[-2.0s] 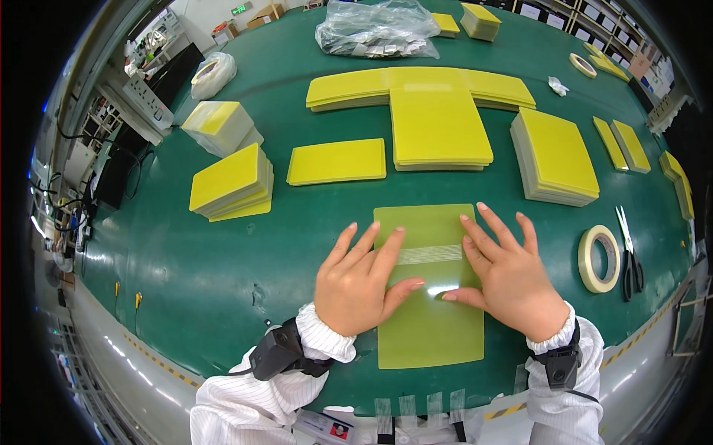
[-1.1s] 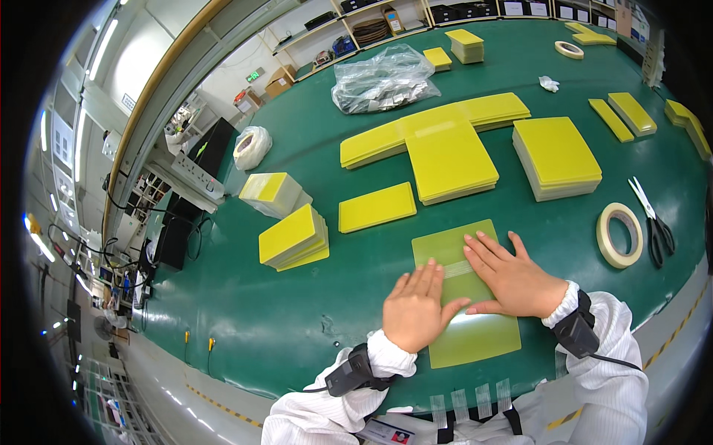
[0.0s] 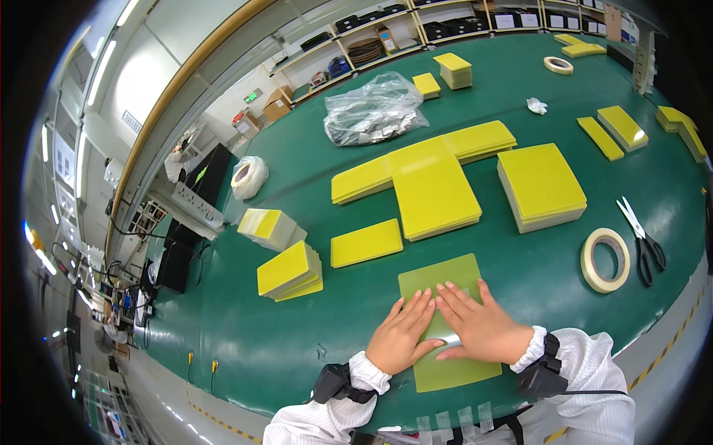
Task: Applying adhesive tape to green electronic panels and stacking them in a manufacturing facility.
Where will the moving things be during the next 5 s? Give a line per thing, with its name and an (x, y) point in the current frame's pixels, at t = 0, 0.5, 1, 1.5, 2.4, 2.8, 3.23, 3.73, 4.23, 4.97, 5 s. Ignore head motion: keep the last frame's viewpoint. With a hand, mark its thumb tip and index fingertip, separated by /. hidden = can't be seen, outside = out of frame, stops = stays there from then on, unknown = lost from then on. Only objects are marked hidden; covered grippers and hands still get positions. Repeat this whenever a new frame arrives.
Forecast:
narrow yellow-green panel: (367, 241) (367, 241) (364, 238) (365, 245) (414, 315) (366, 294) (367, 302) (365, 302) (356, 308) (372, 303) (373, 302)
narrow yellow-green panel: hidden hidden hidden hidden (471, 278) (537, 252) (526, 256) (512, 270) (512, 267) (517, 269) (518, 266)
left hand: (437, 343)/(432, 300) (412, 304)/(409, 291) (375, 258)/(361, 224) (359, 263)/(365, 243) (378, 310)/(402, 283) (338, 307)/(365, 279) (404, 325)/(387, 278) (416, 327)/(409, 285) (393, 320)/(381, 282) (409, 321)/(406, 279) (411, 320)/(408, 278)
right hand: (438, 357)/(441, 298) (440, 341)/(437, 286) (447, 341)/(444, 290) (443, 338)/(439, 289) (496, 241)/(491, 244) (558, 221)/(561, 226) (547, 227)/(556, 229) (537, 246)/(549, 229) (489, 297)/(482, 251) (490, 301)/(477, 259) (493, 300)/(480, 257)

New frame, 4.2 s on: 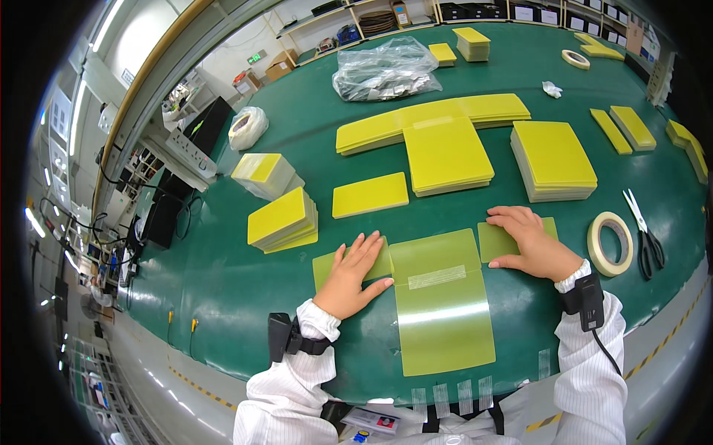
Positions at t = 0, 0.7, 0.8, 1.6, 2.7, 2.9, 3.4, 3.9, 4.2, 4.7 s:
narrow yellow-green panel: (352, 265) (368, 262) (369, 261) (362, 266) stops
left hand: (390, 282)/(380, 240) (407, 285)/(408, 239) (409, 284)/(410, 238) (411, 283)/(403, 233) (402, 285)/(396, 235) stops
right hand: (493, 267)/(490, 219) (494, 271)/(484, 226) (497, 271)/(487, 224) (510, 265)/(497, 224) stops

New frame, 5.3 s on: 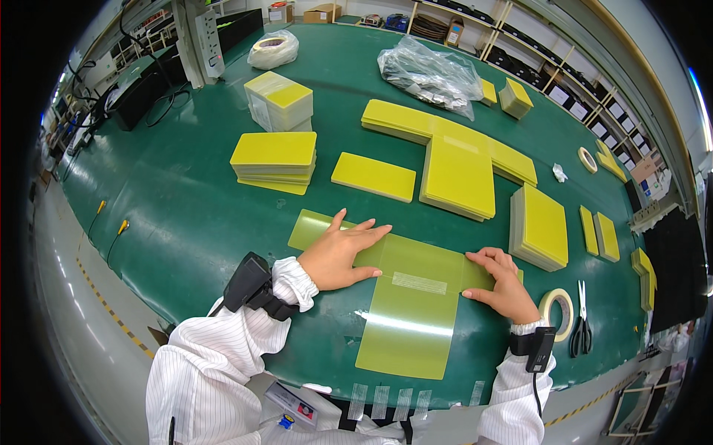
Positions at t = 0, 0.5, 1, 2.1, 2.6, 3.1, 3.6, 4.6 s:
left hand: (375, 276)/(387, 227) (375, 275)/(388, 227) (370, 286)/(373, 230) (380, 299)/(378, 236) (378, 304)/(391, 251) (392, 309)/(413, 252) (428, 409)/(454, 368) (384, 424)/(413, 399)

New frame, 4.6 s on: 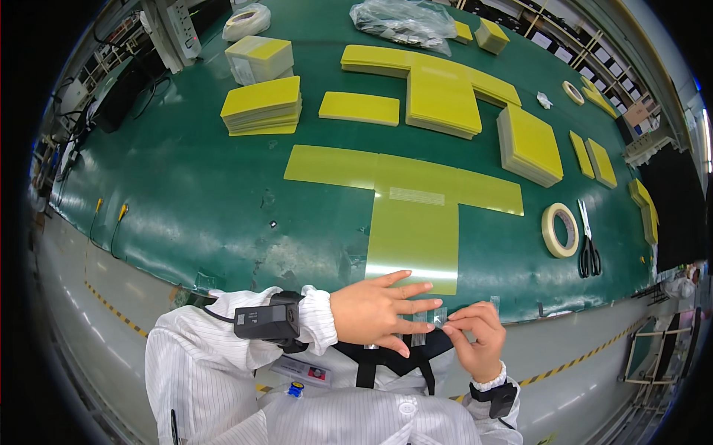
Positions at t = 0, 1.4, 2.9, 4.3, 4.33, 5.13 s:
strip of clear tape: (439, 319) (449, 225) (474, 149) (467, 173) stops
left hand: (402, 359)/(429, 327) (444, 240)/(436, 230) (458, 261)/(452, 205) (461, 273)/(467, 214) (461, 273)/(468, 215) unknown
right hand: (443, 331)/(450, 329) (456, 256)/(467, 225) (477, 190)/(489, 158) (477, 177)/(479, 170) (477, 176)/(479, 171) (477, 182)/(477, 179)

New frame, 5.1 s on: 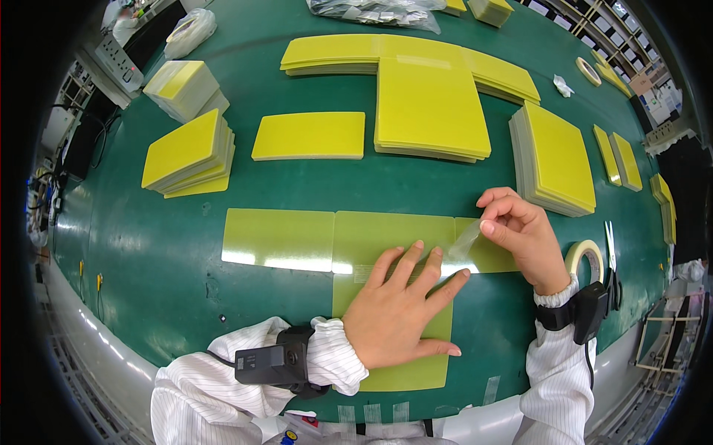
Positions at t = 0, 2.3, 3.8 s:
strip of clear tape: (466, 238) (457, 206) (476, 222)
right hand: (481, 227)/(482, 222) (464, 279)/(475, 206) (493, 223)/(497, 202)

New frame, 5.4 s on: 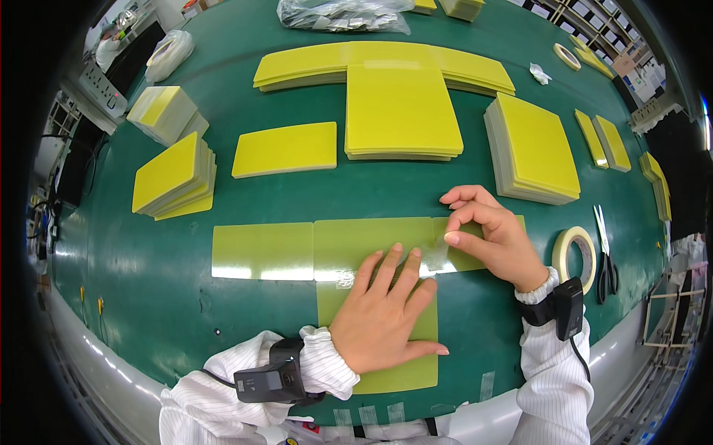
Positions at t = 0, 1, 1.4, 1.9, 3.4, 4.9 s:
left hand: (443, 349)/(425, 285) (440, 349)/(436, 266) (442, 349)/(434, 264) (441, 347)/(438, 267) (439, 332)/(424, 271) (385, 407)/(394, 378)
right hand: (447, 241)/(451, 235) (444, 241)/(447, 233) (443, 239)/(446, 233) (441, 237)/(446, 229) (431, 236)/(458, 155) (402, 416)/(406, 413)

